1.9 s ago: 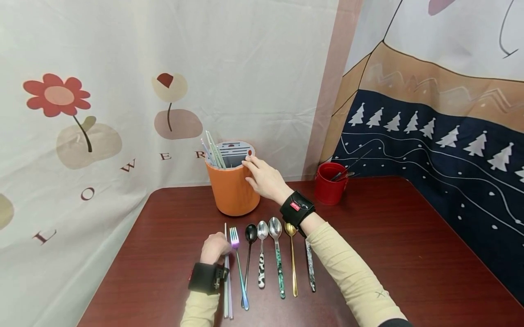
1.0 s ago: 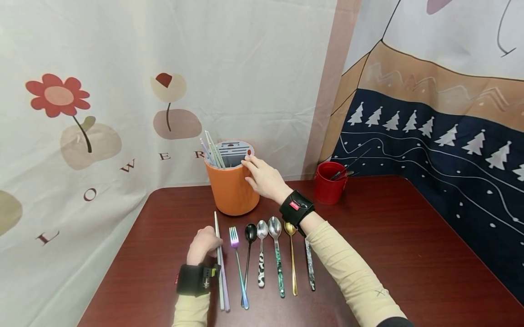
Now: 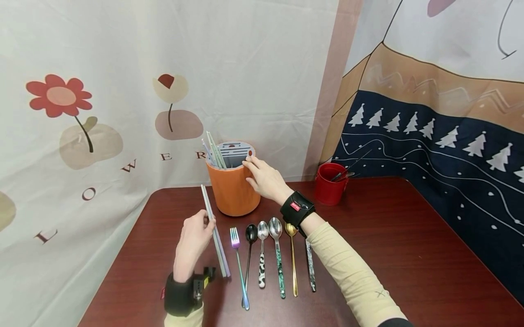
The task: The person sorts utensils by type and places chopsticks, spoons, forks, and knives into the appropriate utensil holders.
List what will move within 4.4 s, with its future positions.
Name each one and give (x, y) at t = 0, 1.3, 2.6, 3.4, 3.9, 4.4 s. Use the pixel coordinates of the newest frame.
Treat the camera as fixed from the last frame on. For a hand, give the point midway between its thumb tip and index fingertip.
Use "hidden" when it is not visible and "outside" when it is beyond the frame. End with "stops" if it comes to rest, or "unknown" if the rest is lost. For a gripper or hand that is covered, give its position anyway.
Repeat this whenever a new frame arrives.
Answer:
pair of pale lilac chopsticks: (216, 233) (212, 205) (199, 172) (206, 147) (211, 150) (213, 152)
left hand: (213, 222) (214, 204) (201, 168) (211, 149) (217, 157) (219, 163)

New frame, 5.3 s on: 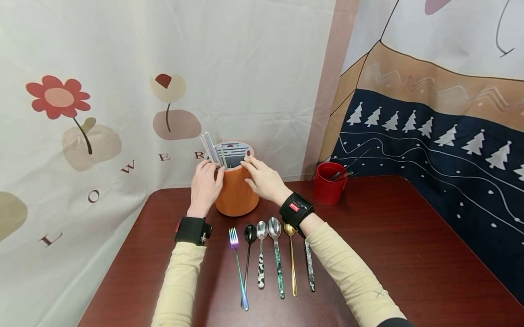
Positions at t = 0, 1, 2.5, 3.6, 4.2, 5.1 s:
spoon with grey marbled handle: (309, 256) (309, 256) (309, 256) (306, 251) (291, 231) (286, 196)
right hand: (244, 171) (244, 171) (308, 244) (308, 240) (294, 221) (293, 196)

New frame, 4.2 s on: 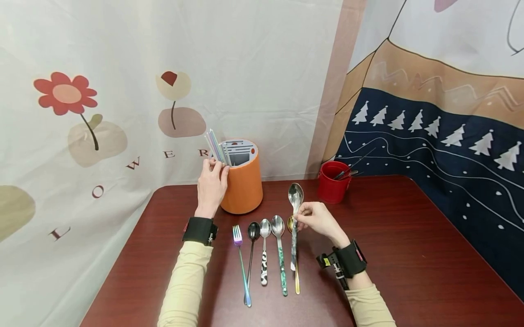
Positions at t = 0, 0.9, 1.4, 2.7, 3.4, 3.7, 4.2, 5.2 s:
spoon with grey marbled handle: (295, 229) (291, 194) (287, 169) (253, 152) hidden hidden hidden hidden
right hand: (298, 219) (297, 194) (294, 169) (250, 154) (256, 159) (259, 165) (264, 178) (295, 230)

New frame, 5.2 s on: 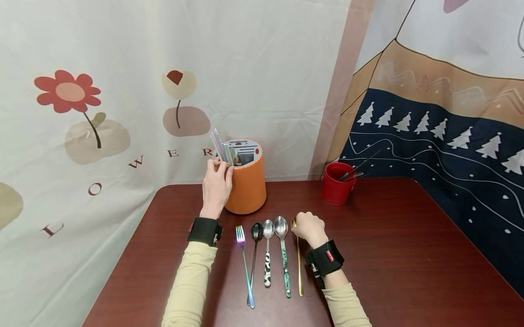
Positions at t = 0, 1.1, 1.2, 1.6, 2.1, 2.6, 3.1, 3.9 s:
gold spoon: (299, 257) (298, 256) (297, 256) (296, 251) (294, 240) (292, 231) (290, 210) (291, 192)
right hand: (299, 232) (297, 243) (296, 243) (297, 240) (295, 231) (292, 219) (295, 201) (296, 188)

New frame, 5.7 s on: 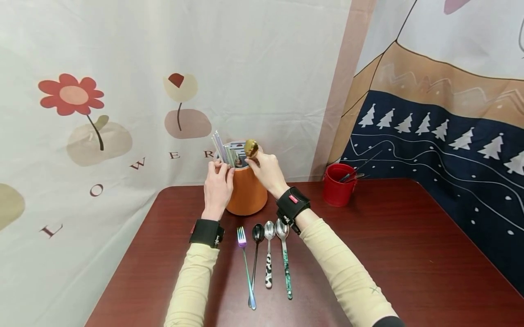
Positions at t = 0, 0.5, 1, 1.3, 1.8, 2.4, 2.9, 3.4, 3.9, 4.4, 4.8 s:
spoon with green marbled handle: (286, 259) (286, 259) (286, 259) (286, 259) (286, 259) (286, 259) (287, 260) (289, 261) (287, 258) (287, 249) (288, 238)
right hand: (248, 160) (247, 167) (248, 167) (262, 171) (280, 196) (286, 239) (285, 251) (288, 254) (286, 251) (288, 240) (286, 229)

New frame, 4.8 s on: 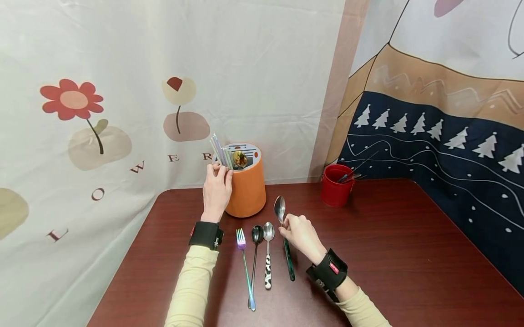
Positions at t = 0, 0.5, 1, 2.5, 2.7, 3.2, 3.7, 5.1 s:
spoon with green marbled handle: (286, 240) (284, 225) (286, 213) (275, 153) (267, 154) (259, 158) (255, 151) (233, 152)
right hand: (284, 230) (285, 217) (289, 208) (278, 151) (271, 152) (259, 154) (251, 155) (248, 165)

